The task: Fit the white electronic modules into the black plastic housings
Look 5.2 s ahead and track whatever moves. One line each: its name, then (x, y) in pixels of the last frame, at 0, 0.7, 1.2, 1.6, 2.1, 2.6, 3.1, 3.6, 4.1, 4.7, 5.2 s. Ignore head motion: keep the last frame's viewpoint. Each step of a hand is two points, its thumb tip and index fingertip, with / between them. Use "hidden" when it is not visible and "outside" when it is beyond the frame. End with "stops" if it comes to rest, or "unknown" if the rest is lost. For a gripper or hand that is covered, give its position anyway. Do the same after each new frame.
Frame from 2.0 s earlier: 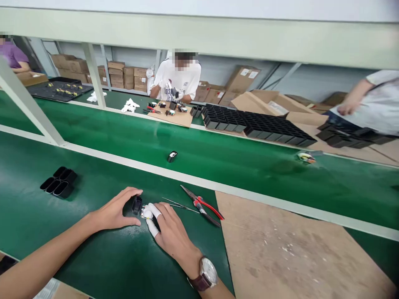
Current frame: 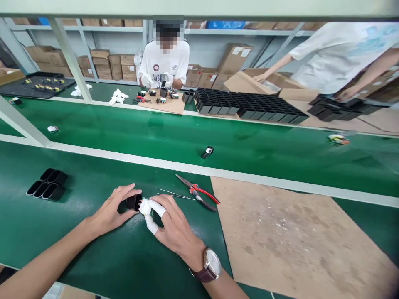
black plastic housing: (133, 203) (132, 207) (132, 207) (135, 209) (132, 211) (133, 211) (141, 212) (141, 210) stops
white electronic module: (53, 129) (53, 129) (53, 129) (53, 129) (53, 129) (53, 129) (105, 159) (136, 176) (134, 182) stops
metal tweezers: (177, 195) (177, 195) (177, 195) (177, 195) (177, 195) (177, 195) (177, 195) (177, 195) (177, 195) (174, 196) (165, 205)
left hand: (135, 207)/(136, 183) (134, 210)/(139, 188) (135, 210)/(139, 187) (136, 213)/(143, 192) (137, 214)/(141, 192) (136, 219)/(143, 191) (114, 139)/(110, 131) (134, 177)/(140, 168) (133, 202)/(137, 191) (141, 216)/(146, 202) (139, 213)/(143, 195)
right hand: (152, 213)/(147, 202) (149, 213)/(143, 204) (149, 213)/(143, 207) (148, 214)/(144, 212) (145, 219)/(144, 214) (144, 216)/(139, 209) (144, 217)/(139, 211) (144, 216)/(141, 206) (150, 217)/(142, 216) (174, 199)/(164, 190) (167, 209)/(157, 210)

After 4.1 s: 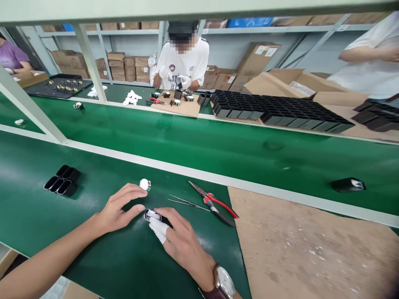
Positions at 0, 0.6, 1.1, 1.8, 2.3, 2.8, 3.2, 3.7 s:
black plastic housing: (152, 216) (149, 203) (143, 207) (144, 215) (142, 216) (156, 216) (165, 212) (190, 229)
white electronic module: (152, 214) (152, 201) (146, 205) (150, 214) (148, 214) (157, 214) (166, 210) hidden
metal tweezers: (189, 203) (186, 203) (177, 212) (180, 219) (180, 219) (180, 203) (187, 202) (187, 202)
left hand: (143, 207)/(149, 195) (150, 221)/(156, 207) (148, 217)/(154, 200) (150, 223)/(156, 205) (150, 223)/(157, 205) (152, 224)/(159, 221) (153, 217)/(157, 217) (156, 214)/(159, 214)
right hand: (160, 224)/(151, 221) (186, 206)/(175, 196) (178, 217)/(168, 217) (178, 223)/(174, 236) (179, 224)/(175, 237) (183, 206)/(174, 202) (167, 218)/(166, 198) (160, 223)/(163, 202)

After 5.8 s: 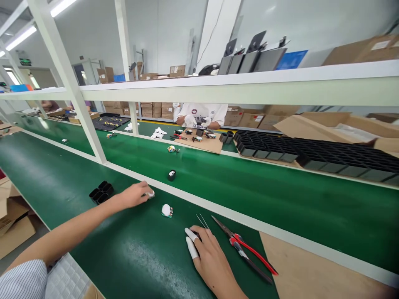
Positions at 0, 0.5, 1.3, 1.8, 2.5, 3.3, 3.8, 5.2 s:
black plastic housing: (95, 195) (100, 196) (161, 226) (167, 229) (166, 233) (163, 241) (176, 240) (158, 168)
white electronic module: (167, 211) (167, 211) (180, 240) (181, 235) (175, 236) (174, 238) (177, 238) hidden
left hand: (148, 195)/(153, 192) (103, 205)/(100, 201) (163, 237)/(170, 220) (165, 241)/(171, 215) (165, 243)/(175, 220) (167, 249)/(174, 238) (169, 248)/(175, 248) (161, 166)/(159, 166)
right hand: (195, 240)/(187, 233) (176, 224)/(171, 212) (178, 247)/(178, 230) (187, 246)/(183, 228) (182, 251)/(178, 228) (181, 252)/(173, 239) (183, 253)/(179, 237) (188, 245)/(179, 235)

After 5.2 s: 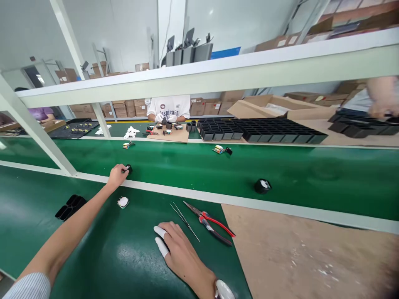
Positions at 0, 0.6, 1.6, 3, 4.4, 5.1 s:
black plastic housing: (128, 169) (260, 188) stops
black plastic housing: hidden (74, 207) (125, 217) (123, 216) (145, 233) (144, 233)
white electronic module: (123, 202) (123, 202) (123, 202) (140, 232) (151, 234) (151, 234)
left hand: (134, 166)/(131, 166) (78, 203)/(70, 192) (125, 224)/(124, 224) (129, 211)/(133, 206) (144, 239)/(149, 215) (144, 239)/(149, 217)
right hand: (163, 237)/(154, 229) (162, 238)/(153, 229) (162, 238)/(152, 226) (145, 244)/(138, 231) (160, 242)/(154, 226) (159, 242)/(154, 241)

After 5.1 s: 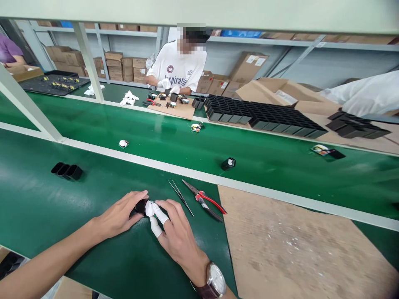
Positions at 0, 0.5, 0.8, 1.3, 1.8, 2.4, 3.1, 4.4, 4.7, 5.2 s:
black plastic housing: (142, 207) (142, 207) (137, 210) (163, 226) (170, 228) (154, 219) (149, 211) (150, 205) (150, 207) (157, 204)
white electronic module: (150, 208) (149, 209) (146, 209) (153, 215) (161, 216) (152, 213) (151, 211) (152, 205) (152, 206) (156, 204)
white electronic module: (123, 144) (123, 144) (123, 144) (123, 144) (150, 155) (125, 171) stops
metal tweezers: (181, 198) (181, 198) (181, 198) (181, 198) (181, 198) (181, 198) (181, 198) (171, 218) (170, 208) (176, 201)
left hand: (140, 212)/(148, 192) (142, 213)/(149, 193) (143, 216)/(149, 197) (145, 180)/(151, 167) (148, 159)/(151, 151) (143, 212)/(147, 194) (146, 222)/(150, 212) (145, 218)/(149, 201) (145, 216)/(147, 201) (143, 216)/(150, 217)
right hand: (157, 216)/(153, 216) (158, 217)/(151, 213) (152, 220)/(149, 218) (149, 217)/(151, 207) (156, 217)/(152, 209) (156, 218)/(150, 210) (178, 199)/(178, 187) (169, 220)/(165, 229) (175, 210)/(167, 209) (170, 206)/(164, 196)

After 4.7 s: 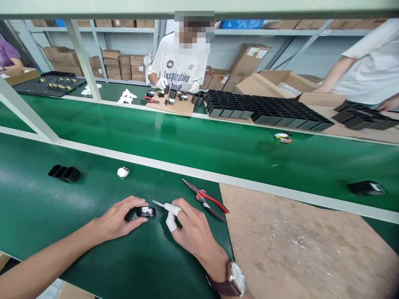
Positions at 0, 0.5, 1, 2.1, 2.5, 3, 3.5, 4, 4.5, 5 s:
black plastic housing: (144, 213) (151, 209) (157, 220) (135, 146) stops
white electronic module: (147, 210) (152, 208) hidden (135, 142) stops
black plastic housing: (72, 175) (72, 175) (72, 175) (72, 175) (72, 175) (94, 178) (137, 200) (139, 200) (139, 207) (142, 210)
white electronic module: (123, 173) (123, 173) (123, 173) (123, 173) (123, 173) (149, 211) (157, 207) (158, 204) (151, 210) (150, 212)
metal tweezers: (170, 209) (175, 202) (184, 203) stops
left hand: (143, 218)/(146, 202) (141, 218)/(149, 219) (144, 202)/(146, 209) (129, 156)/(124, 147) (106, 178)/(104, 168) (98, 187)/(93, 188) (143, 209)/(146, 189) (140, 212)/(143, 185) (140, 211)/(146, 190) (142, 214)/(148, 193)
right hand: (174, 211)/(166, 210) (169, 207)/(163, 196) (147, 220)/(152, 202) (181, 199)/(174, 195) (162, 209)/(158, 198) (157, 220)/(144, 206) (161, 213)/(159, 200) (164, 209)/(160, 196) (158, 218)/(155, 201) (157, 218)/(150, 204)

